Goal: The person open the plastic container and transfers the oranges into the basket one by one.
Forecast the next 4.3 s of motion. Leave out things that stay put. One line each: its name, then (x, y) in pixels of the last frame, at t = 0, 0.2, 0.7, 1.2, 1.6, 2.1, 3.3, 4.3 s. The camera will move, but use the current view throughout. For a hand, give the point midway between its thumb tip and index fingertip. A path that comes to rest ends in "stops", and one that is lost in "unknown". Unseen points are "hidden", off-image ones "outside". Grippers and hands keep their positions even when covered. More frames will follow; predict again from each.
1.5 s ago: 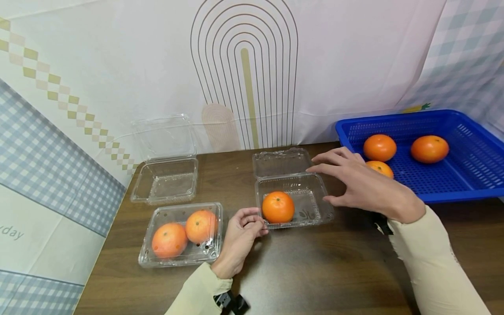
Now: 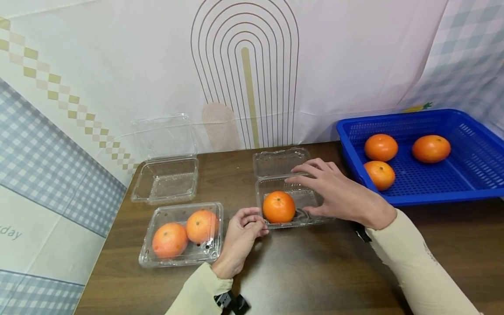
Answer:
large orange: (279, 207) (279, 207) (279, 207) (279, 207) (279, 208) (280, 207) (286, 201) (292, 197)
right hand: (295, 197) (293, 198) (287, 202) (282, 207) (280, 210) (281, 209) (285, 205) (290, 202)

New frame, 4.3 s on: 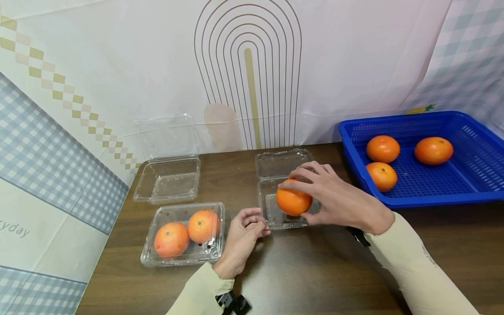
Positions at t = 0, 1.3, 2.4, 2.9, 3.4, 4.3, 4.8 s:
large orange: (294, 198) (301, 194) (311, 189) (317, 188) (322, 186) (338, 180) (348, 177)
right hand: (292, 203) (298, 199) (309, 193) (315, 191) (321, 190) (338, 183) (347, 181)

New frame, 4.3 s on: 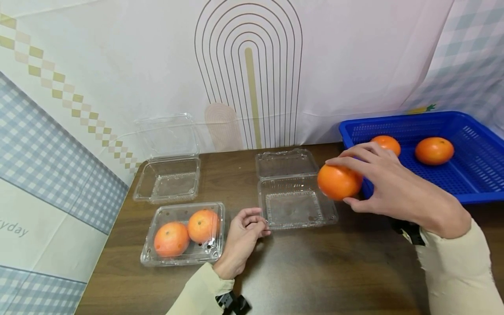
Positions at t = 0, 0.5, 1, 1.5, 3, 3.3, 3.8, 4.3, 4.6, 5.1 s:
large orange: (339, 180) (348, 177) (360, 176) (370, 174) (396, 176) (397, 177) (390, 184) (422, 171) stops
right hand: (338, 183) (348, 181) (359, 178) (369, 175) (396, 172) (397, 172) (393, 170) (372, 168) (363, 170) (351, 170)

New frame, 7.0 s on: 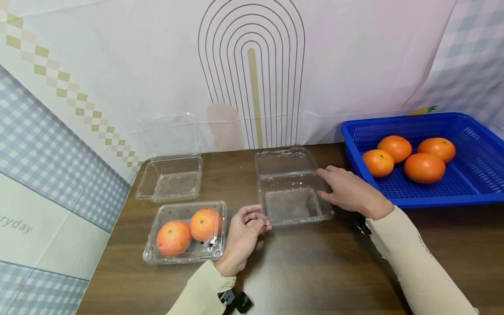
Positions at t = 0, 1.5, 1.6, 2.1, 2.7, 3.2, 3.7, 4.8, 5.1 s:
clear plastic clamshell container: (292, 186) (283, 179) (282, 179) (277, 177) (267, 169) (256, 165) (244, 161) (218, 162) (218, 164)
clear plastic clamshell container: (187, 233) (187, 233) (187, 233) (187, 233) (187, 233) (187, 233) (187, 233) (198, 228) (209, 228)
orange: (206, 224) (206, 224) (206, 224) (206, 224) (206, 224) (206, 224) (206, 224) (216, 222) (226, 221)
left hand: (266, 214) (254, 191) (253, 190) (247, 188) (239, 184) (231, 177) (202, 186) (173, 240) (184, 238)
right hand: (317, 184) (303, 171) (303, 171) (300, 170) (292, 166) (284, 157) (272, 155) (246, 158) (248, 155)

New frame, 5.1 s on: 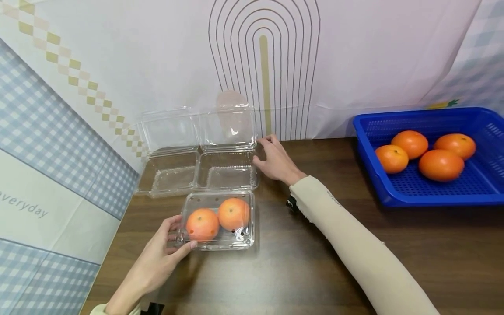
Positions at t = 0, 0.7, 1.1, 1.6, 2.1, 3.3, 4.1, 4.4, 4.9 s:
clear plastic clamshell container: (227, 157) (244, 173) stops
clear plastic clamshell container: (217, 220) (249, 228) (270, 235) (307, 235) (321, 217) (312, 212) (315, 211) (314, 209) (319, 201)
orange: (234, 214) (263, 218) (284, 225) (319, 227) (329, 210) (323, 204) (325, 203) stops
left hand: (192, 229) (220, 236) (241, 243) (274, 240) (287, 224) (288, 218) (283, 215) (281, 212) (279, 221)
right hand: (257, 148) (273, 197) (295, 218) (331, 223) (337, 222) (331, 214) (339, 206) (338, 204) (351, 178)

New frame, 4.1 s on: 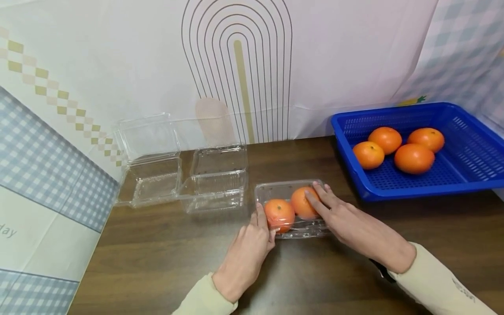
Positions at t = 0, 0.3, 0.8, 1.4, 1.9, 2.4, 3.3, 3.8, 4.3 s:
clear plastic clamshell container: (292, 210) (292, 208) (295, 200) (292, 193) (288, 190) stops
left hand: (266, 216) (264, 214) (262, 222) stops
right hand: (319, 204) (318, 202) (329, 176) (308, 178) (301, 203) stops

